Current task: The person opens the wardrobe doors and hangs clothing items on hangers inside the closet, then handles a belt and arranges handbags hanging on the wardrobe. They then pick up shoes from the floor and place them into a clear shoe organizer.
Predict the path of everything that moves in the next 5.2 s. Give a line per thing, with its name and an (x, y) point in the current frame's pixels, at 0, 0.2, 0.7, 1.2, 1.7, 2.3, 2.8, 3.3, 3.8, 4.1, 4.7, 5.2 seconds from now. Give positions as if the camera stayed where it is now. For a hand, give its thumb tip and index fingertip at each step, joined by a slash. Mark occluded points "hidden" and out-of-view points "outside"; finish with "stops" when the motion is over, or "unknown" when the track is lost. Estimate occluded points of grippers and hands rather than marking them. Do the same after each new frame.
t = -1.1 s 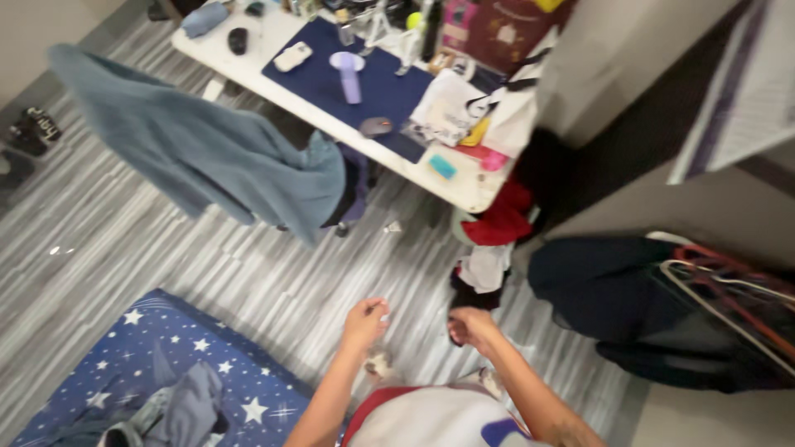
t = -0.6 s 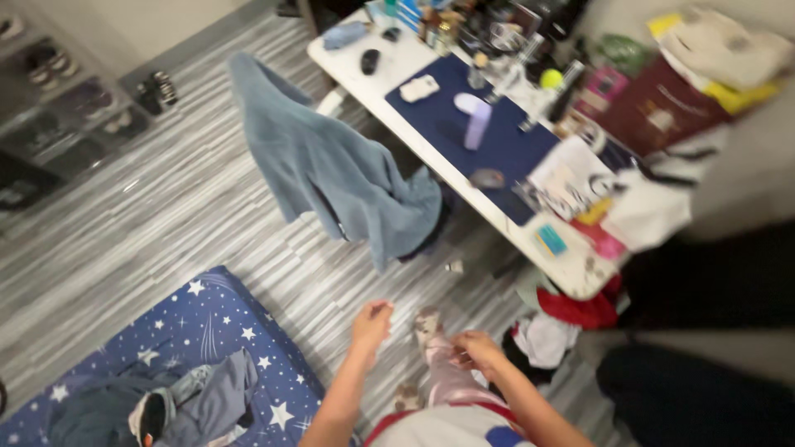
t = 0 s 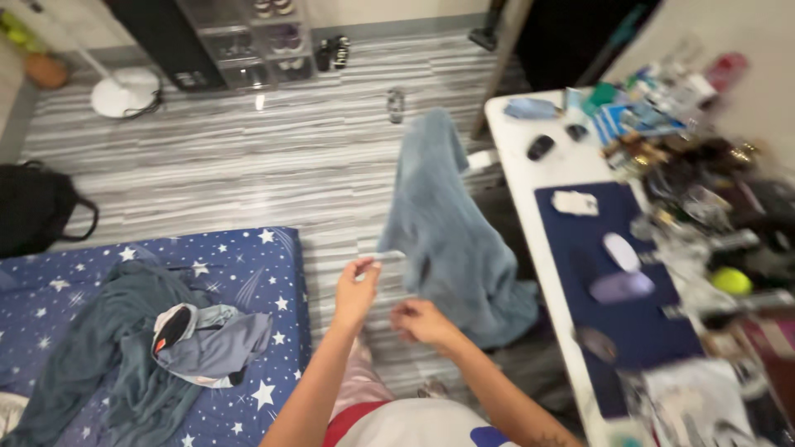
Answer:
grey patterned flip-flop: (396, 104) (396, 104) (396, 104) (396, 104) (396, 104) (390, 110) (388, 125) (379, 126) (377, 120) (359, 77) hidden hidden
grey patterned flip-flop: hidden hidden (429, 170) (429, 170) (429, 170) (430, 171) (430, 182) (417, 135) (396, 114) (381, 69) (368, 43) (368, 43)
beige lace-up sneaker: hidden hidden (485, 164) (485, 164) (485, 164) (485, 164) (485, 164) (485, 164) (485, 164) (485, 164) (485, 164) (525, 182)
left hand: (376, 267)/(372, 260) (334, 232)/(331, 227) (309, 116)/(311, 118) (334, 60)/(333, 65) (349, 70)/(348, 75) (394, 88)/(389, 88) (398, 104)/(395, 106) (389, 103)/(387, 105) (386, 96)/(382, 99) (372, 50)/(368, 55) (413, 95)/(418, 94) (441, 125)/(446, 128)
right hand: (395, 317)/(393, 315) (355, 252)/(352, 249) (338, 133)/(338, 136) (384, 91)/(383, 94) (400, 102)/(397, 103) (435, 130)/(429, 130) (446, 147)/(441, 148) (408, 115)/(409, 117) (395, 99)/(398, 95) (406, 115)/(410, 114) (443, 155)/(452, 158) (503, 184)/(509, 186)

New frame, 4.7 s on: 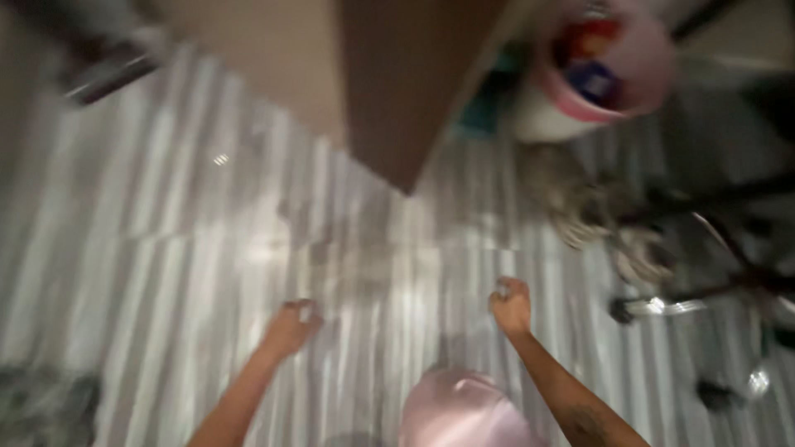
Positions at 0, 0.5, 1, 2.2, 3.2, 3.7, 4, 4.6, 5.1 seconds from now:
beige lace-up sneaker: (562, 196) (564, 169) (480, 225) (420, 272) outside outside outside outside outside
beige lace-up sneaker: (635, 238) (635, 238) (635, 238) (479, 295) outside outside outside outside outside
left hand: (318, 317)/(306, 302) (439, 283)/(433, 270) (456, 278)/(466, 235) (431, 337)/(434, 323) outside outside outside outside outside
right hand: (495, 294)/(502, 279) (587, 211)/(594, 204) (562, 228)/(575, 216) (430, 357)/(430, 316) outside outside outside outside outside

